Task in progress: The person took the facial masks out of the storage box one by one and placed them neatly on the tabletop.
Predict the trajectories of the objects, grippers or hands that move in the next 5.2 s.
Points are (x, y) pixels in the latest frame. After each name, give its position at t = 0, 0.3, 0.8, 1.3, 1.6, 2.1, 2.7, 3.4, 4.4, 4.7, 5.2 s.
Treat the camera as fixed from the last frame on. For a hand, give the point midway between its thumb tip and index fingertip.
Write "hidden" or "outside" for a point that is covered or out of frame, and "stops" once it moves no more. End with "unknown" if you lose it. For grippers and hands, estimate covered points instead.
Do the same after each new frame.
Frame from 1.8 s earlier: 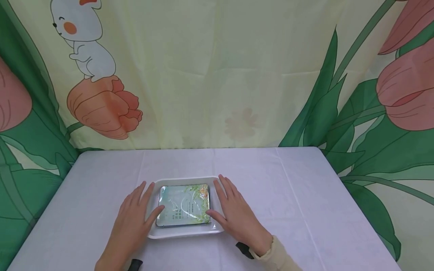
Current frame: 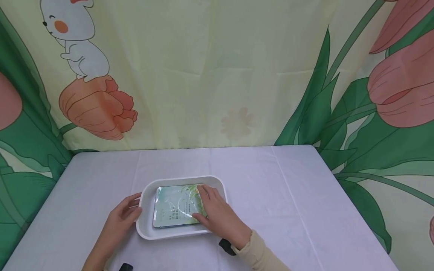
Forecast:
right hand: (197, 202) (197, 202) (197, 203) (198, 200) (199, 199) (201, 198) (197, 203) (195, 201) (193, 200) (193, 197) (198, 192)

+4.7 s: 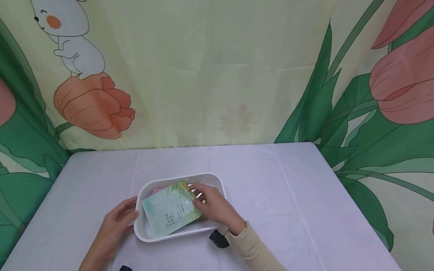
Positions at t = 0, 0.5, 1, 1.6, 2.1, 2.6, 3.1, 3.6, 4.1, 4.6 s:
green facial mask packet: (172, 209) (178, 204) (185, 200) (195, 194) (206, 189) (211, 181) (220, 176) (235, 171) (246, 168) (251, 170)
right hand: (193, 197) (198, 192) (205, 188) (215, 183) (226, 180) (230, 174) (239, 171) (254, 167) (267, 164) (271, 166)

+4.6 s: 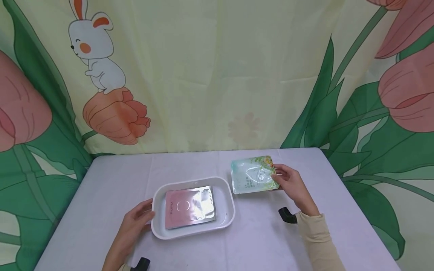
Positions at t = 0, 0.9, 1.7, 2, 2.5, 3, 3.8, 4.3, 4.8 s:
green facial mask packet: (255, 175) (247, 179) (244, 182) stops
right hand: (275, 171) (265, 176) (264, 178) (265, 177) (255, 176) (243, 178) (224, 187) (213, 193) (210, 196)

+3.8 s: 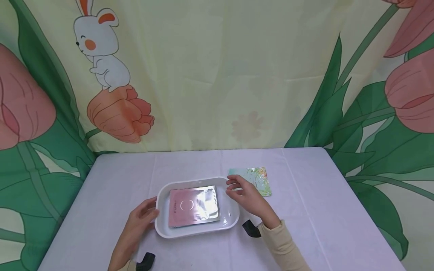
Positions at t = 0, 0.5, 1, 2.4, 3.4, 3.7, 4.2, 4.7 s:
pink and silver facial mask packet: (193, 206) (193, 206) (193, 206) (188, 212) (190, 211) (191, 211) (194, 207) (203, 201)
right hand: (229, 186) (218, 193) (215, 195) (210, 202) (210, 198) (212, 197) (216, 192) (225, 188)

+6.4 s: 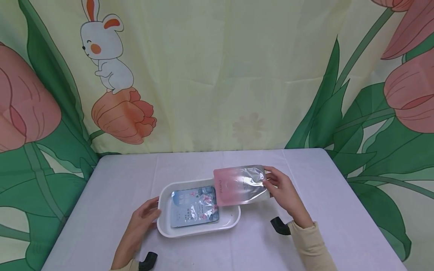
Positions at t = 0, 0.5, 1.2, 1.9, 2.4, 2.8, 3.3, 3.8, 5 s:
pink and silver facial mask packet: (241, 185) (253, 181) (267, 178) (280, 177) (286, 177) (290, 177) (291, 178) (291, 179) (288, 182)
right hand: (264, 175) (277, 172) (292, 169) (305, 168) (310, 168) (312, 167) (314, 169) (314, 171) (308, 176)

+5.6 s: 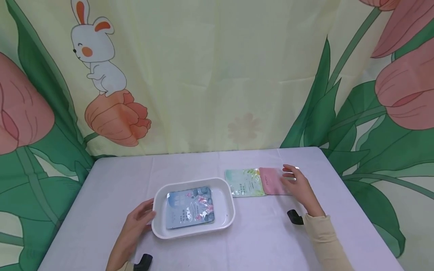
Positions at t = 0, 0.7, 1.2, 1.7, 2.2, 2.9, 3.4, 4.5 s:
right hand: (285, 173) (253, 177) (240, 181) (230, 185) (223, 189) (211, 198) (207, 201) (205, 202)

